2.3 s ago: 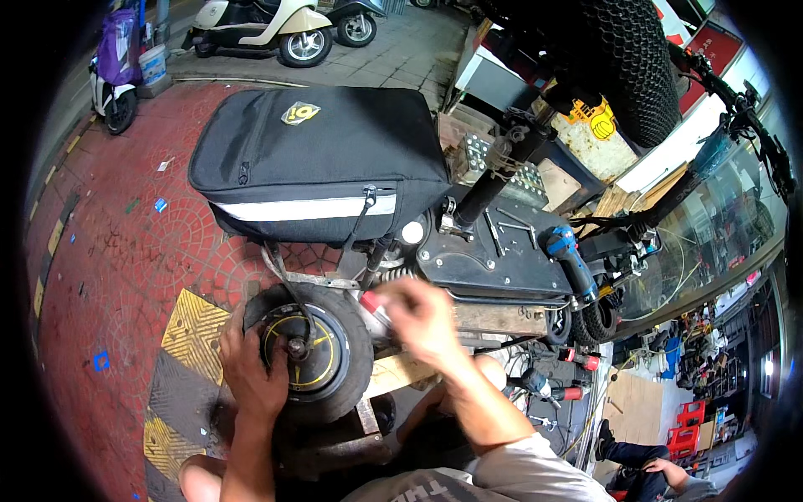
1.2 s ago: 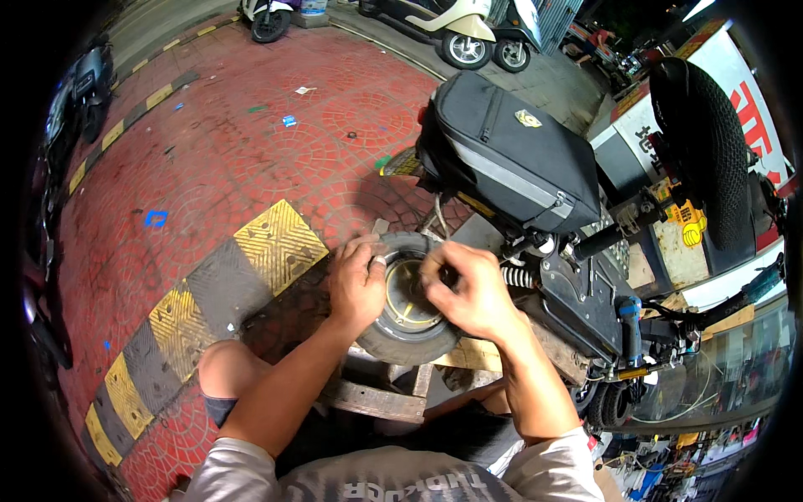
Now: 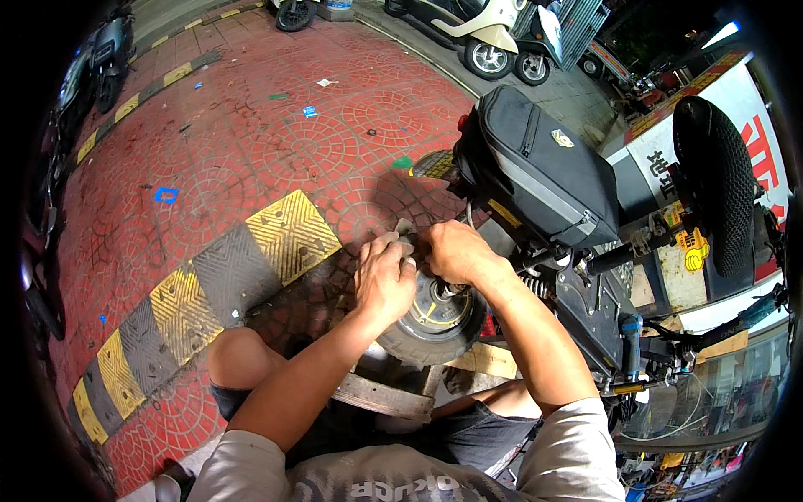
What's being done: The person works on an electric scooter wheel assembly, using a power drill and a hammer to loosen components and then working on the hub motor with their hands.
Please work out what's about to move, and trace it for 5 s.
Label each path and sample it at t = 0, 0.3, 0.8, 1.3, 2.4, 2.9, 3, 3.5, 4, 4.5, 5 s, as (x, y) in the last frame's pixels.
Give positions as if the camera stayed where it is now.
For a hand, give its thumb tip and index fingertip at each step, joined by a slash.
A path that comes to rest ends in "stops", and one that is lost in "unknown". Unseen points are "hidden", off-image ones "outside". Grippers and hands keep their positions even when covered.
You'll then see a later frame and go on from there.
left hand: (409, 264)/(406, 249) (406, 265)/(404, 249) (398, 267)/(401, 248) (407, 266)/(407, 254) (375, 225)/(390, 233) (382, 219)/(396, 232) (383, 218)/(394, 229) (381, 232)/(386, 243) (375, 233)/(379, 235) (397, 236)/(392, 244) (400, 240)/(396, 238)
right hand: (433, 258)/(430, 248) (429, 257)/(429, 248) (473, 260)/(475, 253) (601, 304)/(606, 309) (418, 291)/(412, 279) (420, 282)/(423, 279) (423, 284)/(415, 272) (530, 312)/(533, 305) (597, 281)/(604, 291) (614, 284)/(613, 289) (427, 328)/(427, 322)

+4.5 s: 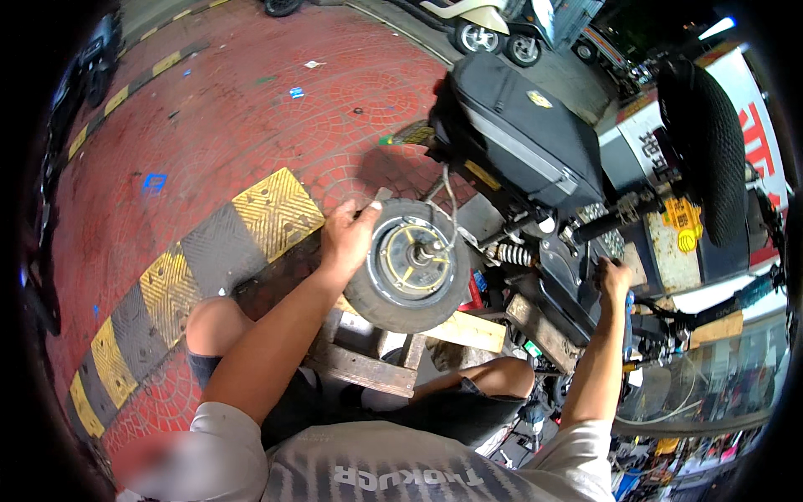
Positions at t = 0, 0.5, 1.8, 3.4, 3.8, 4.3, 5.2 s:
blue cordless impact driver: (631, 316) (631, 316) (631, 316) (631, 316) (631, 316) (631, 316) (627, 353)
left hand: (375, 203)/(370, 212) (377, 206)/(374, 206) (399, 208)/(383, 198) (382, 210)/(367, 211) (384, 222)/(378, 206) (376, 287)/(398, 231) (375, 291)/(395, 233)
right hand: (601, 257)/(600, 263) (404, 294)/(404, 288) (418, 285)/(420, 282) (405, 293)/(411, 293) (403, 299)/(410, 298) (518, 299)/(538, 277) (622, 361)/(624, 347)

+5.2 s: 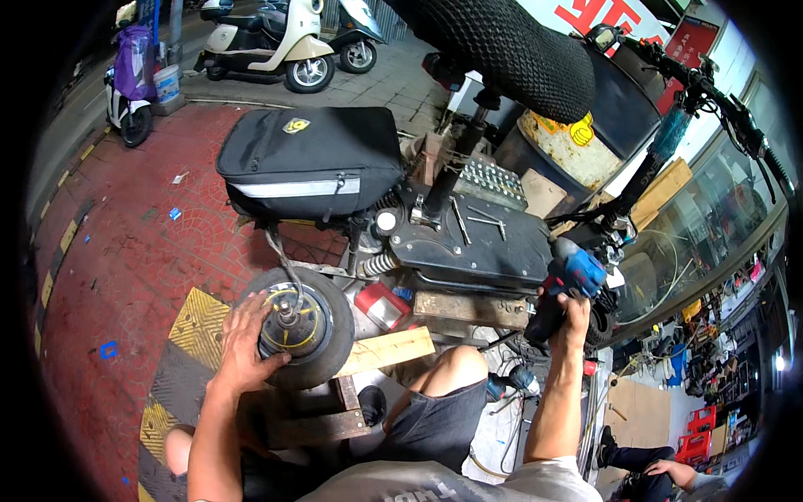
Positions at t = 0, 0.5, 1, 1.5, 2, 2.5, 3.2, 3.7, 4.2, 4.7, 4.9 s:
blue cordless impact driver: (567, 284) (496, 320) (371, 315) (366, 309) (331, 307) (360, 305) (347, 297) (347, 297) (349, 301) (353, 302) (344, 303)
left hand: (287, 359)/(273, 304) (290, 355)/(276, 300) (297, 353)/(280, 300) (298, 352)/(280, 298) (294, 352)/(277, 300) (297, 351)/(280, 299) (297, 351)/(281, 302) (299, 351)/(280, 303) (298, 350)/(281, 303) (303, 351)/(279, 299) (306, 350)/(285, 288)
right hand: (566, 295)/(563, 278) (480, 342)/(475, 323) (374, 345)/(374, 334) (377, 339)/(375, 328) (370, 316)/(377, 295) (378, 334)/(366, 317) (372, 324)/(369, 299) (371, 324)/(370, 297) (373, 326)/(366, 303) (379, 315)/(382, 297) (373, 323)/(376, 308)

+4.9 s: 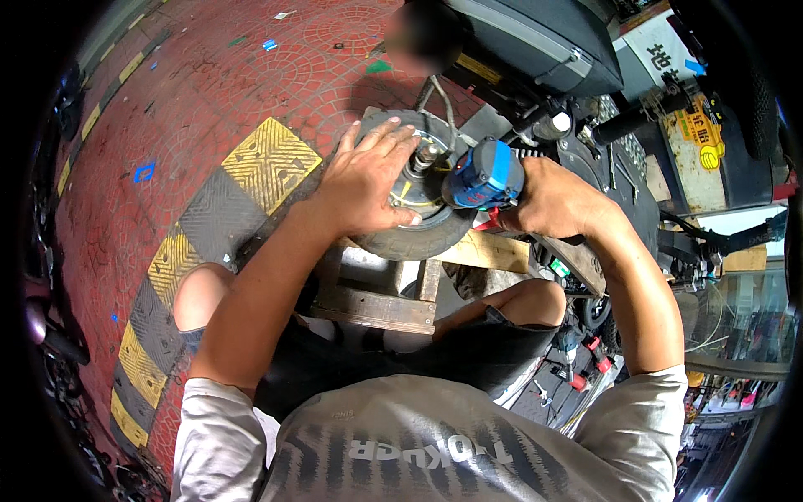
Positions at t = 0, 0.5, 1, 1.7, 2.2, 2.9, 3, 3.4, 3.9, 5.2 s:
blue cordless impact driver: (487, 181) (481, 177) (479, 177) (483, 177) (483, 176) (485, 178) (488, 178) (481, 193) (459, 174) (445, 173)
left hand: (407, 216)/(415, 136) (423, 218)/(426, 139) (425, 211)/(422, 138) (424, 210)/(426, 137) (425, 208)/(427, 135) (426, 208)/(425, 136) (427, 209)/(425, 136) (397, 207)/(420, 135) (386, 205)/(410, 142) (388, 203)/(411, 134)
right hand: (510, 216)/(514, 202) (505, 211)/(513, 199) (502, 218)/(512, 199) (507, 217)/(512, 202) (507, 214)/(513, 200) (505, 217)/(509, 198) (506, 217)/(510, 197) (515, 220)/(522, 200) (477, 218)/(491, 203) (473, 214)/(485, 190)

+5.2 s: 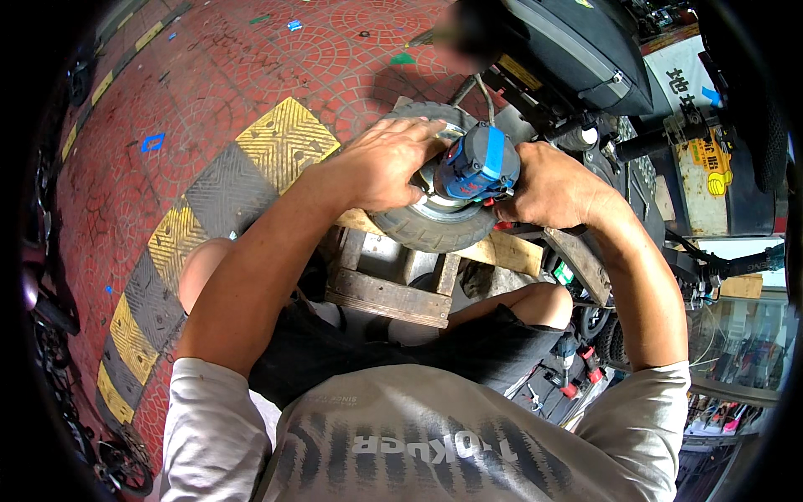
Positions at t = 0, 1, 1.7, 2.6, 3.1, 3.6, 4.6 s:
blue cordless impact driver: (481, 169) (475, 125) (467, 132) (466, 124) (465, 126) (465, 126) (504, 212)
left hand: (416, 193)/(446, 127) (398, 146)/(404, 139) (396, 149)/(396, 144) (402, 149)/(399, 147) (403, 149)/(400, 147) (404, 151)/(399, 148) (487, 199)/(443, 191)
right hand: (505, 212)/(516, 190) (496, 175)/(488, 144) (471, 183)/(483, 160) (463, 174)/(467, 165) (462, 175)/(467, 165) (463, 176)/(470, 165) (490, 239)/(493, 220)

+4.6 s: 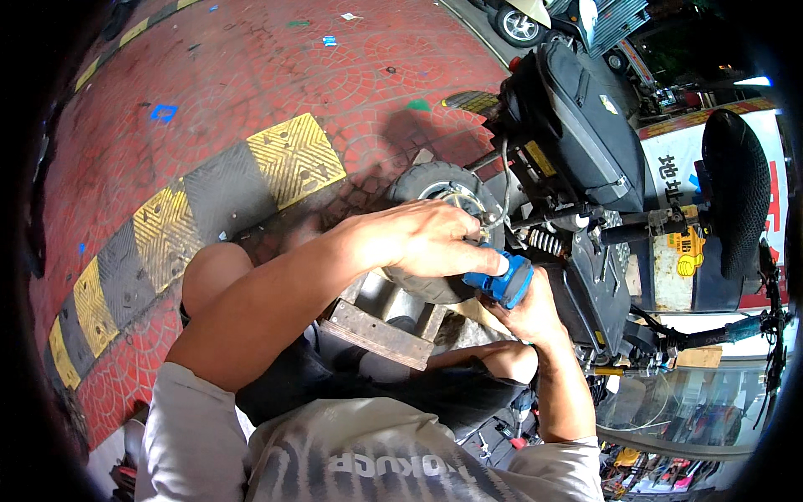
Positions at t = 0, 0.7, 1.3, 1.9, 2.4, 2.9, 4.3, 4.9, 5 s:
blue cordless impact driver: (502, 279) (496, 277) (492, 276) (496, 249) (519, 175) (514, 174) (506, 174) (533, 169) (540, 170)
left hand: (497, 268)/(454, 250) (500, 261)/(452, 263) (497, 260)/(450, 261) (500, 209)/(469, 232) (487, 172)/(465, 186) (485, 172)/(462, 187) (475, 174)/(461, 188) (496, 160)/(478, 176) (501, 157)/(484, 173)
right hand: (483, 298)/(489, 282) (479, 306)/(481, 282) (471, 312)/(474, 282) (483, 275)/(482, 253) (508, 205)/(508, 201) (503, 202)/(504, 201) (490, 203)/(493, 201) (520, 203)/(518, 190) (528, 204)/(524, 189)

